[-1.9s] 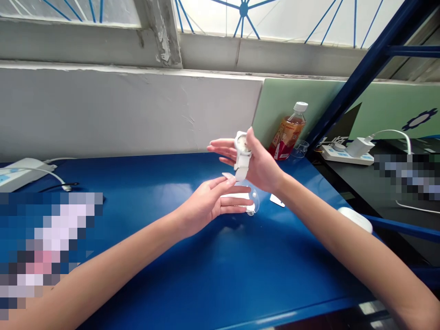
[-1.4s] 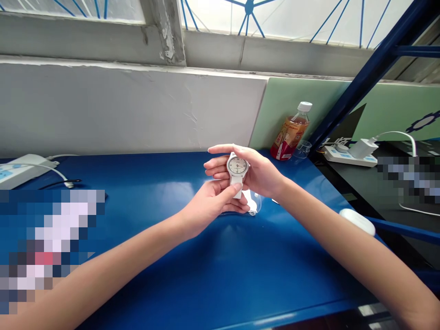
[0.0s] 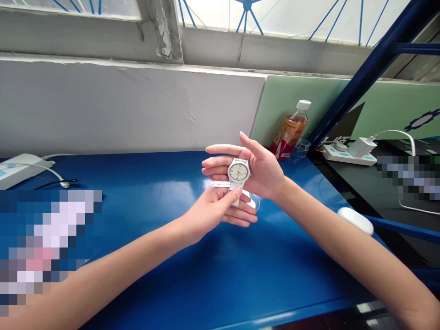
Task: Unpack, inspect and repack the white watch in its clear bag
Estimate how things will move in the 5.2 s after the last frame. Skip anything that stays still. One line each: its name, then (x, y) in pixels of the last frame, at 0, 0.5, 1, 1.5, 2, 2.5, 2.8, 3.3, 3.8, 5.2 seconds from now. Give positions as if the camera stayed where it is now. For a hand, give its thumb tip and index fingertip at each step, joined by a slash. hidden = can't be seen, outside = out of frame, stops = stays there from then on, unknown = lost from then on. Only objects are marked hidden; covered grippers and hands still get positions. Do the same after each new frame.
white wristwatch: (239, 172) (232, 160) (232, 173) (257, 188) (255, 187) (250, 192) (248, 193) (246, 193) (239, 193) hidden
clear plastic bag with white label: (246, 197) (246, 197) (246, 197) (235, 200) stops
left hand: (251, 186)/(254, 206) (242, 178)/(242, 188) (225, 182)/(231, 171) (237, 214)/(237, 185) (233, 205)/(233, 185) (234, 207)/(234, 186) (234, 208)/(233, 186) (234, 208)/(233, 186) (234, 208)/(233, 186) (235, 209)/(237, 186)
right hand: (237, 130)/(209, 153) (236, 131)/(217, 147) (236, 166)/(232, 168) (263, 183)/(258, 184) (261, 184)/(257, 184) (258, 188)/(257, 184) (258, 198)/(252, 191) (262, 189)/(257, 186) (261, 200)/(245, 185) (252, 205)/(242, 191)

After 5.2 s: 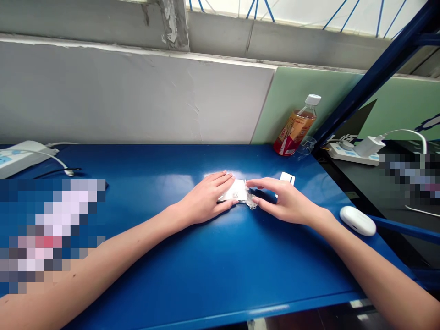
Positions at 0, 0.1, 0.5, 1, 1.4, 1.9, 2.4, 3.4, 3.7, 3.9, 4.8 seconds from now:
right hand: (255, 200)/(244, 186) (253, 201)/(243, 187) (249, 203)/(241, 188) (251, 200)/(242, 191) (252, 198)/(243, 192) (250, 200)/(241, 189) (249, 202)/(237, 191) (242, 206)/(237, 197) (243, 209)/(237, 198) (244, 206)/(241, 202) (253, 195)/(240, 189)

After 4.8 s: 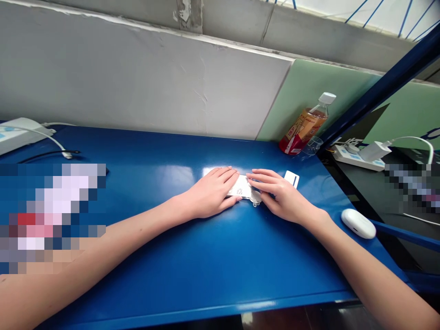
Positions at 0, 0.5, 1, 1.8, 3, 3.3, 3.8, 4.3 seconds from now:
white wristwatch: hidden hidden hidden (265, 169) (245, 188) stops
clear plastic bag with white label: (241, 188) (241, 188) (246, 188) (260, 176) (247, 196) (246, 195) stops
left hand: (241, 199)/(241, 177) (241, 200)/(241, 176) (241, 200)/(249, 173) (235, 190)/(245, 163) (244, 208)/(246, 177) (244, 207)/(244, 175) (244, 214)/(242, 174) (245, 212)/(240, 174)
right hand: (258, 191)/(245, 185) (262, 193)/(246, 182) (262, 185)/(252, 176) (282, 165)/(278, 167) (255, 199)/(250, 176) (253, 212)/(250, 175) stops

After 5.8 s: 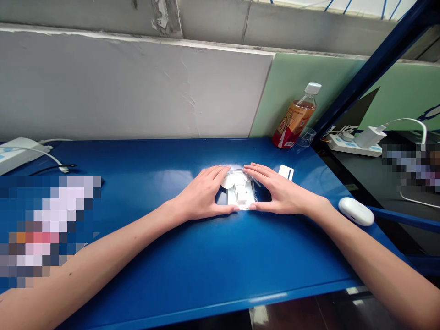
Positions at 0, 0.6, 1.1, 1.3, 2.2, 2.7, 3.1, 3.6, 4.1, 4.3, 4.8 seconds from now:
left hand: (238, 211)/(234, 170) (239, 210)/(235, 173) (238, 210)/(233, 175) (238, 210)/(233, 174) (236, 208)/(233, 172) (237, 211)/(232, 173) (237, 212)/(233, 173) (229, 193)/(231, 172) (235, 197)/(230, 175) (235, 199)/(230, 175) (235, 202)/(230, 176)

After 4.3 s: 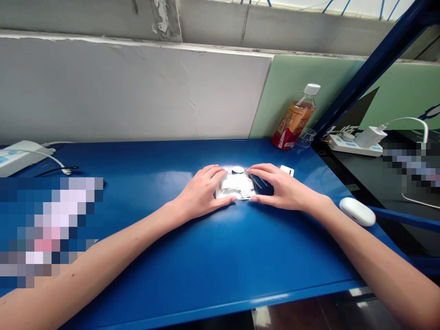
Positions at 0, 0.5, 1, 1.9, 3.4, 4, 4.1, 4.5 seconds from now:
left hand: (236, 200)/(230, 176) (236, 202)/(231, 176) (236, 202)/(232, 177) (226, 188)/(233, 176) (237, 201)/(229, 176) stops
right hand: (252, 201)/(245, 174) (252, 202)/(244, 174) (251, 200)/(244, 175) (256, 181)/(252, 178) (250, 201)/(245, 179) (249, 201)/(240, 180) (250, 198)/(242, 179) (257, 185)/(246, 178)

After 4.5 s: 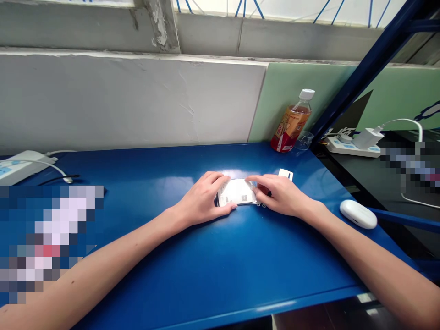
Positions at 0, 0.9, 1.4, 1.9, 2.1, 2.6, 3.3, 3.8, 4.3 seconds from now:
white wristwatch: hidden hidden hidden hidden (245, 188) (250, 187) (263, 183) (273, 165) (270, 177)
left hand: (234, 206)/(233, 182) (232, 204)/(230, 184) (235, 204)/(231, 179) (234, 202)/(233, 185) (234, 202)/(231, 183) (233, 201)/(231, 182) (234, 199)/(231, 183) (233, 202)/(230, 175) (240, 207)/(245, 186)
right hand: (257, 190)/(246, 182) (258, 185)/(252, 184) (252, 191)/(245, 185) (249, 194)/(244, 189) (253, 192)/(248, 186) (257, 195)/(250, 182) (265, 188)/(264, 181) (280, 155)/(275, 164) (276, 162)/(269, 176)

